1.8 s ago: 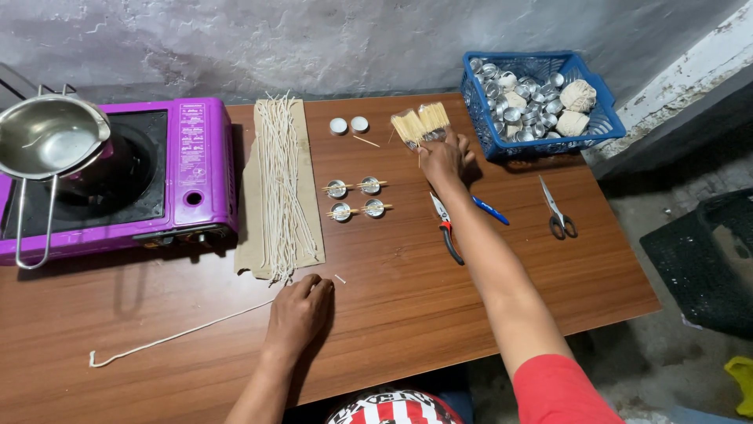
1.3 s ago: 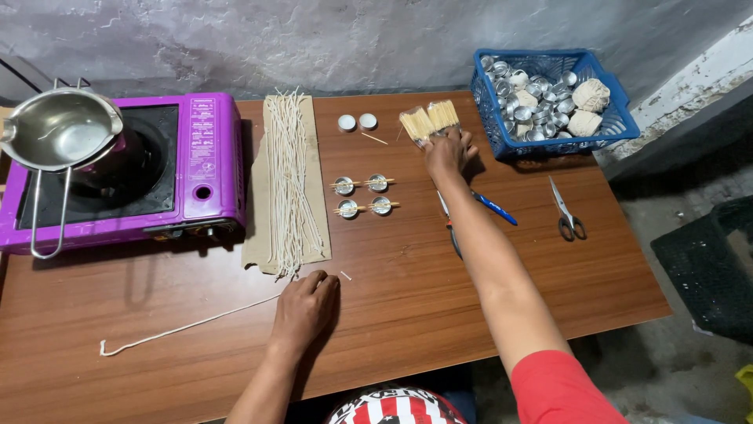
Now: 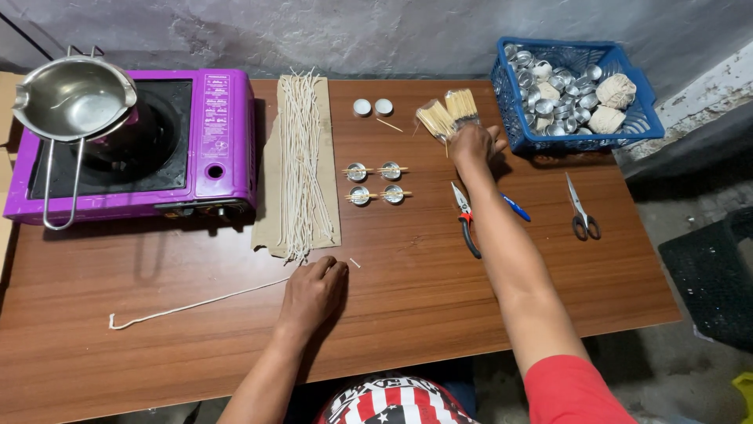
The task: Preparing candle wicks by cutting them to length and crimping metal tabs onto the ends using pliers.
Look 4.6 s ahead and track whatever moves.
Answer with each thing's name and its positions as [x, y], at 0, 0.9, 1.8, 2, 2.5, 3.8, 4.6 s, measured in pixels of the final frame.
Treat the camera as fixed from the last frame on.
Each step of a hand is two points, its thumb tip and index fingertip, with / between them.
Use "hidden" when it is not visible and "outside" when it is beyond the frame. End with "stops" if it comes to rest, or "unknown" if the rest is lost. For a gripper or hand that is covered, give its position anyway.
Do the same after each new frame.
pair of wooden toothpicks: hidden [462, 154] [379, 245] [376, 248] [378, 251] stops
left hand: [344, 274]/[345, 267] [345, 274]/[344, 269] [372, 249]/[371, 239] [364, 246]/[366, 242] [368, 253]/[370, 247] stops
right hand: [454, 139]/[459, 142] [468, 162]/[468, 161] [391, 250]/[390, 248] [384, 254]/[383, 248] [387, 250]/[387, 234] [394, 254]/[390, 241] [383, 260]/[381, 257]

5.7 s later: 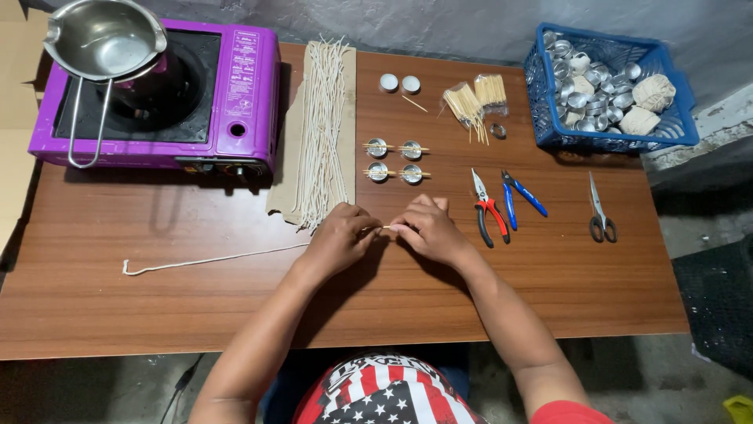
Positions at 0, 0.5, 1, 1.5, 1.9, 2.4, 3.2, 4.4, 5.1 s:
pair of wooden toothpicks: [386, 227] [370, 219] [373, 219] [383, 222] [389, 227] [391, 230] [392, 232] [393, 236] [394, 242]
left hand: [375, 233]/[379, 224] [362, 226]/[362, 222] [366, 225]/[365, 222] [378, 233]/[381, 230] [381, 234]/[383, 230] [382, 237]/[384, 234] [384, 239]/[385, 237] [389, 246]/[390, 243] [387, 252]/[391, 248]
right hand: [393, 229]/[393, 228] [433, 205]/[429, 201] [419, 233]/[421, 225] [401, 239]/[398, 234] [394, 241]/[391, 237] [387, 242]/[385, 236] [389, 246]/[392, 228] [389, 249]/[388, 235] [394, 252]/[393, 244]

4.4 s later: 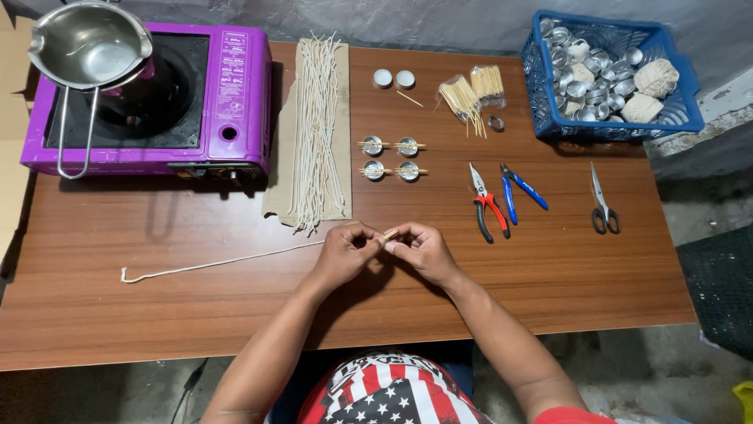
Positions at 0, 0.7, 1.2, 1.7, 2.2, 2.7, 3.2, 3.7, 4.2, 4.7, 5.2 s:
pair of wooden toothpicks: [389, 236] [391, 242] [397, 261] [392, 261] [385, 250] [384, 231] [385, 232] [386, 241] [389, 238] [393, 258] [388, 263]
left hand: [386, 247]/[387, 244] [384, 252]/[388, 249] [388, 266]/[391, 264] [386, 268]/[381, 271] [385, 253]/[381, 260] [378, 240]/[381, 239] [377, 237]/[380, 235] [383, 246]/[386, 243] [385, 248]/[388, 245] [382, 264]/[387, 262] [383, 268]/[380, 269]
right hand: [386, 249]/[385, 234] [392, 252]/[390, 244] [395, 255]/[390, 253] [389, 253]/[391, 253] [384, 250]/[389, 247] [384, 245]/[385, 241] [385, 244]/[387, 241] [392, 241]/[386, 235] [389, 250]/[386, 246] [390, 259]/[388, 259] [385, 257]/[394, 255]

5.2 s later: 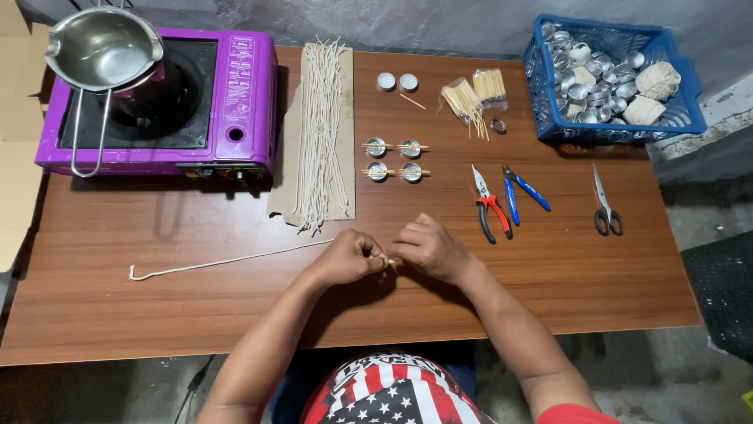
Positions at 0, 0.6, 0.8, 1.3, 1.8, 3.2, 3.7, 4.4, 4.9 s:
pair of wooden toothpicks: [392, 261] [386, 230] [388, 230] [387, 228] [383, 225] [391, 240] [394, 262] [387, 233] [388, 227]
left hand: [386, 267]/[383, 267] [377, 236]/[380, 238] [379, 234]/[384, 235] [380, 234]/[382, 234] [373, 232]/[377, 227] [383, 244]/[383, 243] [385, 272]/[384, 274] [380, 240]/[386, 241] [383, 236]/[387, 232]
right hand: [388, 255]/[398, 254] [386, 239]/[386, 236] [389, 240]/[388, 238] [388, 239]/[386, 235] [397, 234]/[386, 231] [394, 249]/[389, 242] [393, 250]/[389, 253] [387, 241]/[386, 237] [394, 243]/[390, 234]

